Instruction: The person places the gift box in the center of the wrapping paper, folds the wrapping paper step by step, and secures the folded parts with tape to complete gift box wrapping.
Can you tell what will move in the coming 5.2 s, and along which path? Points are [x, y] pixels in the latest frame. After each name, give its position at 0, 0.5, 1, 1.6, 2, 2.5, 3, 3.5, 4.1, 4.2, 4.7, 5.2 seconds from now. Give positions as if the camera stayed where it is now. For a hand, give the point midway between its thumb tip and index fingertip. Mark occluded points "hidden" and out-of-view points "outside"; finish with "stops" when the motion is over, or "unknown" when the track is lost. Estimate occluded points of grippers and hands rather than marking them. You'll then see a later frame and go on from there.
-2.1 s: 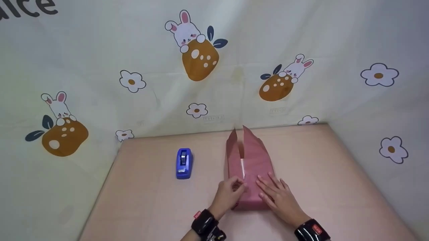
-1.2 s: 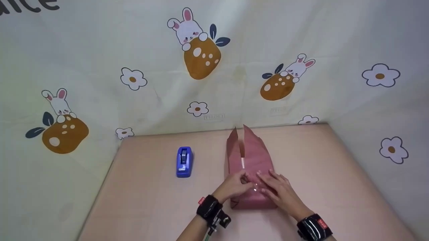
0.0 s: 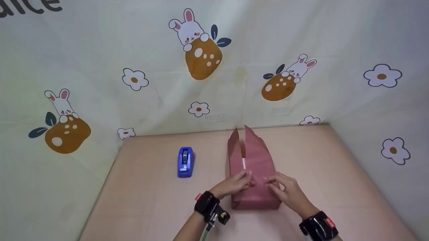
piece of clear tape: [259, 181] [258, 176] [254, 173] [252, 178] stops
left hand: [251, 179] [256, 191] [253, 195] [252, 195] [253, 194] [255, 193] [256, 193] [256, 190] [256, 185] [255, 185] [255, 182] [246, 175]
right hand: [263, 186] [261, 176] [259, 178] [258, 179] [257, 179] [256, 179] [257, 179] [259, 182] [262, 180] stops

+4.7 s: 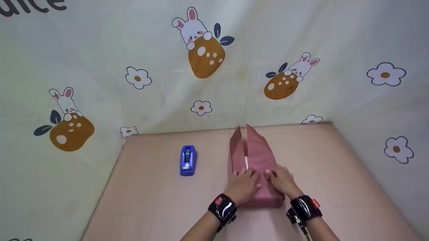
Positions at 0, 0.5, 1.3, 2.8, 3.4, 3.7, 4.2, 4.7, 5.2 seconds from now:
gift box in pink wrapping paper: [256, 181] [256, 181] [256, 180] [258, 185] [252, 187] [250, 188] [250, 188] [243, 177] [244, 173]
piece of clear tape: [257, 175] [256, 175] [256, 174] [251, 181] [244, 176] [242, 177] [244, 177] [242, 166] [244, 161]
left hand: [258, 181] [248, 173] [236, 185] [230, 185] [219, 175] [213, 170] [224, 193] [221, 173] [229, 166]
right hand: [265, 178] [265, 179] [269, 179] [246, 209] [277, 188] [284, 173] [272, 178] [266, 182] [260, 176]

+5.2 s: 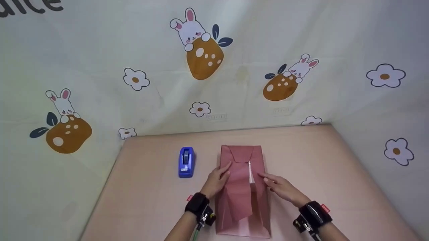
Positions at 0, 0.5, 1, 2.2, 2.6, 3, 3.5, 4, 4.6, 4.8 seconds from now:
left hand: [227, 168] [234, 178] [231, 183] [221, 195] [222, 198] [230, 202] [239, 209] [229, 208] [230, 198] [228, 197]
right hand: [259, 178] [250, 176] [249, 181] [261, 200] [258, 202] [256, 202] [246, 201] [248, 205] [250, 202] [250, 201]

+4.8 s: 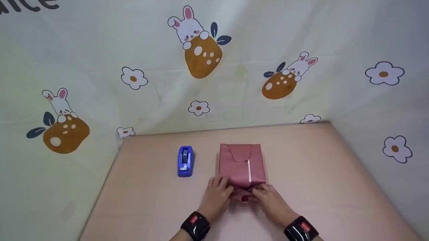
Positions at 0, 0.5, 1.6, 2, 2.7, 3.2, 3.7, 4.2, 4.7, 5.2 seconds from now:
left hand: [228, 195] [230, 186] [229, 186] [231, 185] [231, 182] [231, 177] [231, 177] [233, 171] [231, 168] [238, 169]
right hand: [250, 200] [259, 191] [250, 187] [251, 186] [247, 179] [246, 175] [245, 169] [243, 167] [242, 169] [241, 172]

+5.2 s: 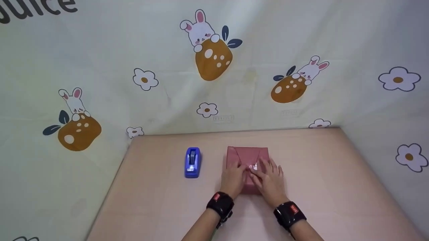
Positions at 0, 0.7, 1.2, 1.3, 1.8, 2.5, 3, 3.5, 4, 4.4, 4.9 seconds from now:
left hand: [245, 172] [246, 175] [237, 169] [228, 165] [182, 173] [188, 169] [187, 169] [186, 178] stops
right hand: [248, 175] [249, 182] [246, 185] stops

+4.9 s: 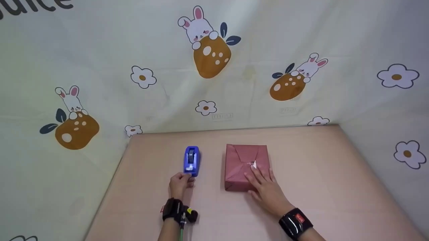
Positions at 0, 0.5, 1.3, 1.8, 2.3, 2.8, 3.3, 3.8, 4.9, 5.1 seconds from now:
piece of clear tape: [189, 173] [189, 176] [231, 172] [247, 167] [249, 165] [250, 166] [253, 167] [256, 165] [248, 163] [248, 163]
left hand: [187, 178] [188, 180] [229, 176] [244, 172] [246, 176] [247, 174] [247, 167] [246, 179] [239, 175] [240, 173]
right hand: [244, 183] [245, 184] [244, 183] [246, 183] [250, 180] [251, 180] [255, 175] [258, 167] [251, 163] [249, 162]

